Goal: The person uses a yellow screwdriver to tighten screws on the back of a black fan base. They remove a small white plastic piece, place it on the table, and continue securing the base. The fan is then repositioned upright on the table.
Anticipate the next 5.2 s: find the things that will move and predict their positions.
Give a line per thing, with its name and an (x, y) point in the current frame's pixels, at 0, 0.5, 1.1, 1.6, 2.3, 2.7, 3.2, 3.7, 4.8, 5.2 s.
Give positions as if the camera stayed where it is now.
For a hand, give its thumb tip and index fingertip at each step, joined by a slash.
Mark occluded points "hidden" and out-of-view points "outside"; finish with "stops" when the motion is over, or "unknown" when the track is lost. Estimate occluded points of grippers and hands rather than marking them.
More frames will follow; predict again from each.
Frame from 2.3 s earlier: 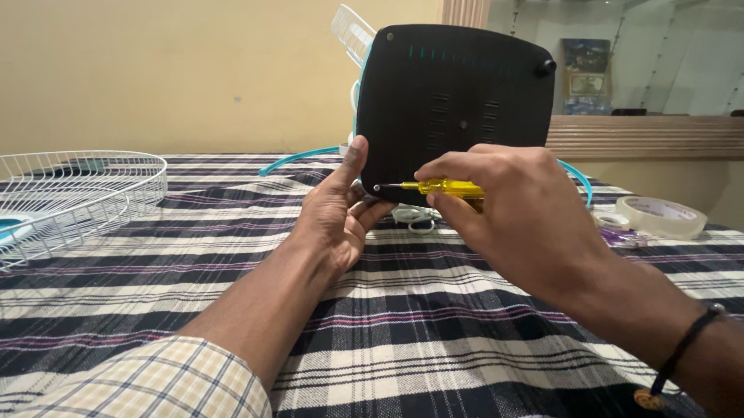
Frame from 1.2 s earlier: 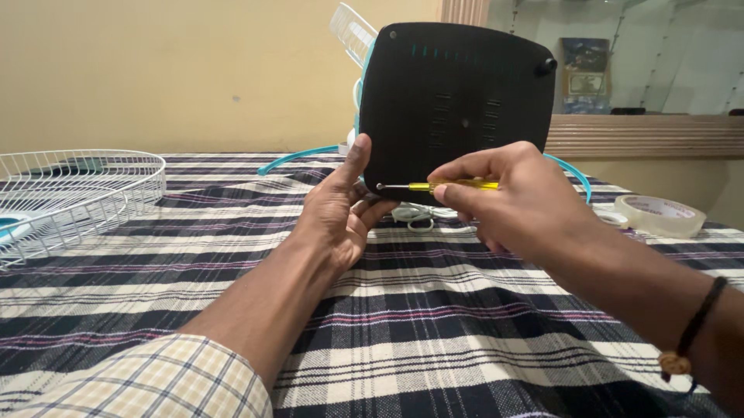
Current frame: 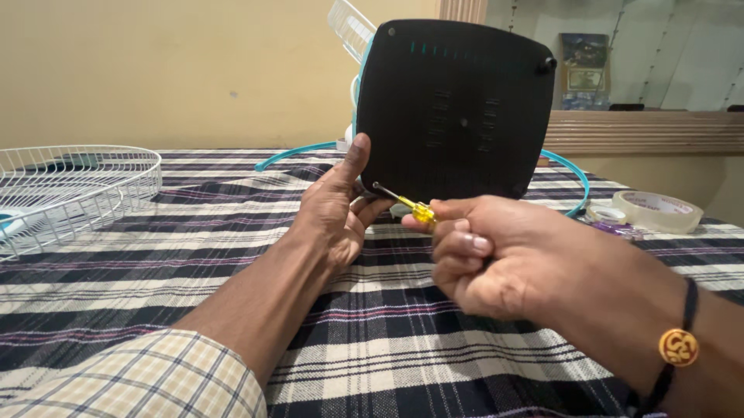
yellow screwdriver: (423, 212) (437, 185) (447, 175) (435, 186) (432, 187) (424, 184) (414, 202) (438, 192) (425, 187) (415, 197)
right hand: (446, 211)/(427, 222) (449, 170)/(444, 204) (441, 183)/(439, 163) (428, 197)/(428, 179) (427, 194)/(424, 178) (413, 188)/(418, 179) (423, 187)/(422, 216) (461, 181)/(447, 208) (432, 196)/(429, 177) (413, 206)/(419, 200)

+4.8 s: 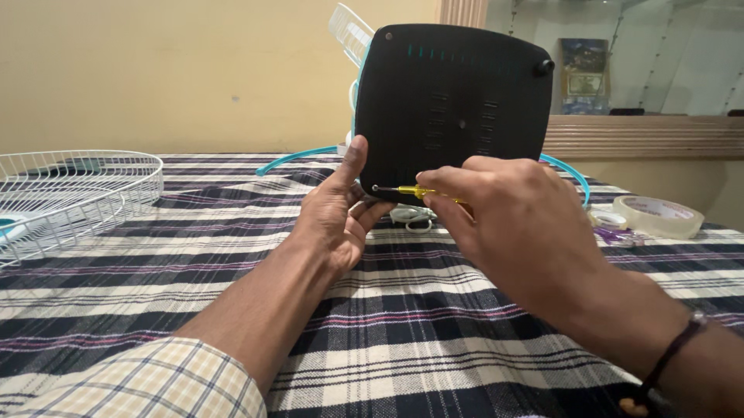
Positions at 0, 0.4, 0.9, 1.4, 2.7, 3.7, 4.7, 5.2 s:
table fan with black base: (452, 114) (451, 115) (448, 113) (438, 100) (429, 83) (431, 90) stops
yellow screwdriver: (423, 193) (413, 203) (411, 197) (431, 179) (399, 150) (399, 155) (388, 155) (389, 160)
left hand: (360, 145)/(375, 170) (359, 147)/(377, 169) (355, 144)/(375, 170) (339, 123)/(360, 147) (322, 102)/(347, 128) (323, 113)/(349, 139) (325, 116)/(348, 144) (328, 116)/(349, 141)
right hand: (430, 202)/(428, 183) (411, 212)/(417, 206) (420, 196)/(414, 209) (442, 177)/(440, 176) (386, 154)/(387, 138) (391, 160)/(397, 149) (381, 153)/(391, 157) (395, 148)/(404, 171)

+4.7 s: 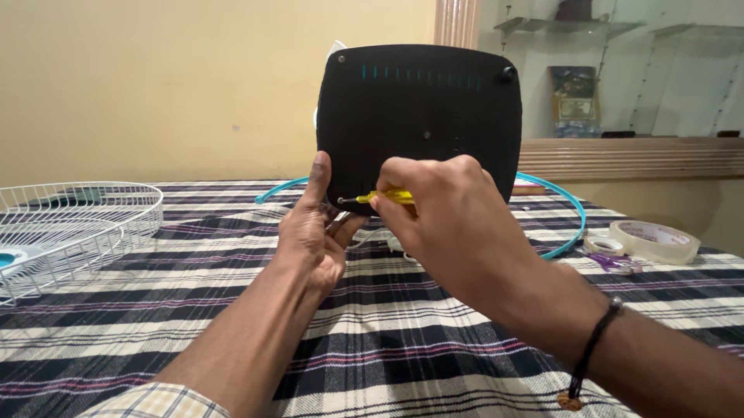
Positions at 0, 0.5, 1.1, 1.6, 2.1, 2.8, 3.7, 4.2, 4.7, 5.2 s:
yellow screwdriver: (382, 199) (384, 201) (419, 180) (401, 194) (400, 192) (398, 195) (395, 206) (407, 189) stops
right hand: (375, 198)/(386, 200) (389, 191)/(399, 212) (417, 181)/(422, 170) (391, 201)/(399, 187) (389, 199)/(397, 186) (389, 200)/(394, 188) (403, 193)/(408, 216) (400, 191)/(408, 187) (396, 196)/(404, 185) (403, 193)/(407, 191)

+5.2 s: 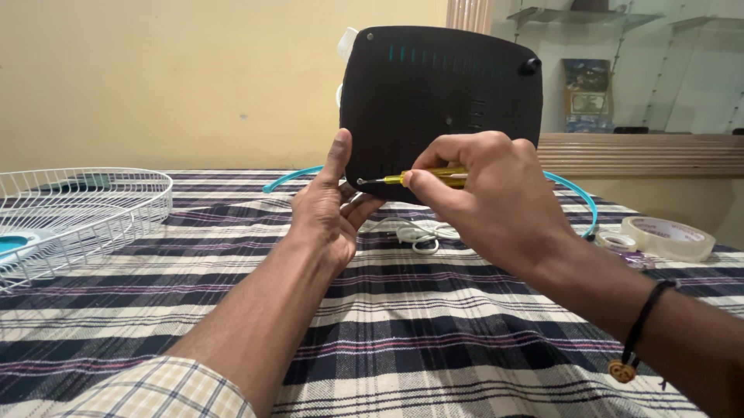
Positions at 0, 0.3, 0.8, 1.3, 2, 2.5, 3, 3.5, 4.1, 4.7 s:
yellow screwdriver: (414, 178) (411, 178) (410, 182) (407, 186) (409, 186) (410, 187) (400, 197) (384, 203) (397, 215) (436, 174)
right hand: (414, 177)/(418, 176) (416, 172)/(419, 177) (412, 171)/(425, 194) (412, 176)/(423, 192) (403, 172)/(408, 166) (397, 186)/(403, 179) (390, 193)/(393, 191) (383, 199)/(389, 207) (403, 196)/(390, 235) (440, 162)/(445, 177)

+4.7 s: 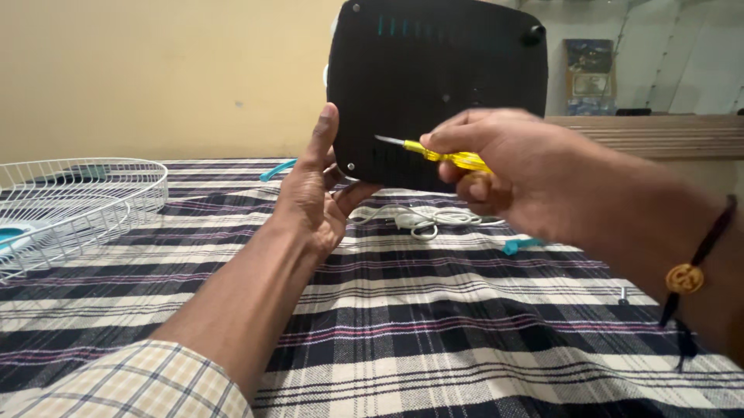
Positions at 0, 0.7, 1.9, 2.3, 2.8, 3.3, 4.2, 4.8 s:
yellow screwdriver: (435, 153) (407, 161) (382, 181) (400, 183) (409, 163) (400, 169) (382, 183) (410, 174)
right hand: (439, 140)/(444, 156) (398, 168)/(404, 156) (388, 177)/(382, 199) (411, 168)/(376, 191) (395, 173)/(390, 151) (393, 177)/(392, 161) (376, 175)/(355, 194) (420, 149)/(405, 176)

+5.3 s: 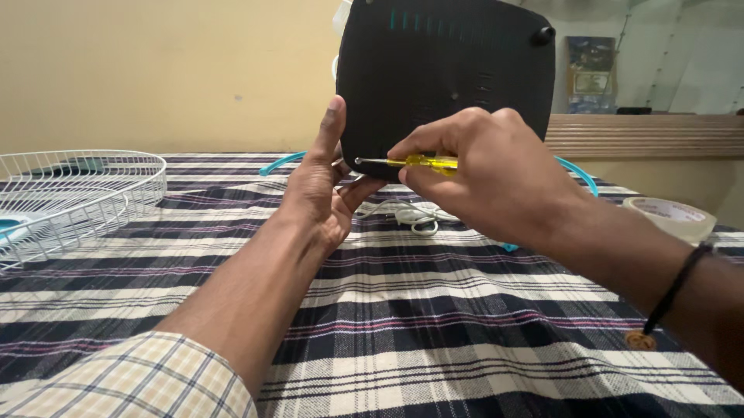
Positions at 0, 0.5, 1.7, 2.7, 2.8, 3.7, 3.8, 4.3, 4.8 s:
table fan with black base: (445, 87) (447, 90) (448, 97) (451, 95) (452, 95) (450, 99) (453, 101) stops
yellow screwdriver: (410, 163) (406, 168) (389, 193) (420, 177) (420, 178) (406, 182) stops
left hand: (334, 106)/(362, 136) (337, 108)/(366, 137) (339, 110)/(355, 148) (345, 110)/(367, 145) (346, 110)/(366, 143) (345, 115)/(370, 148) (347, 118)/(370, 150) (348, 116)/(374, 148) (352, 121)/(369, 156)
right hand: (411, 174)/(403, 158) (407, 176)/(397, 161) (398, 181)/(409, 193) (411, 190)/(396, 170) (414, 190)/(396, 170) (416, 186)/(404, 178) (416, 179)/(393, 170) (405, 189)/(394, 178) (417, 180)/(409, 194)

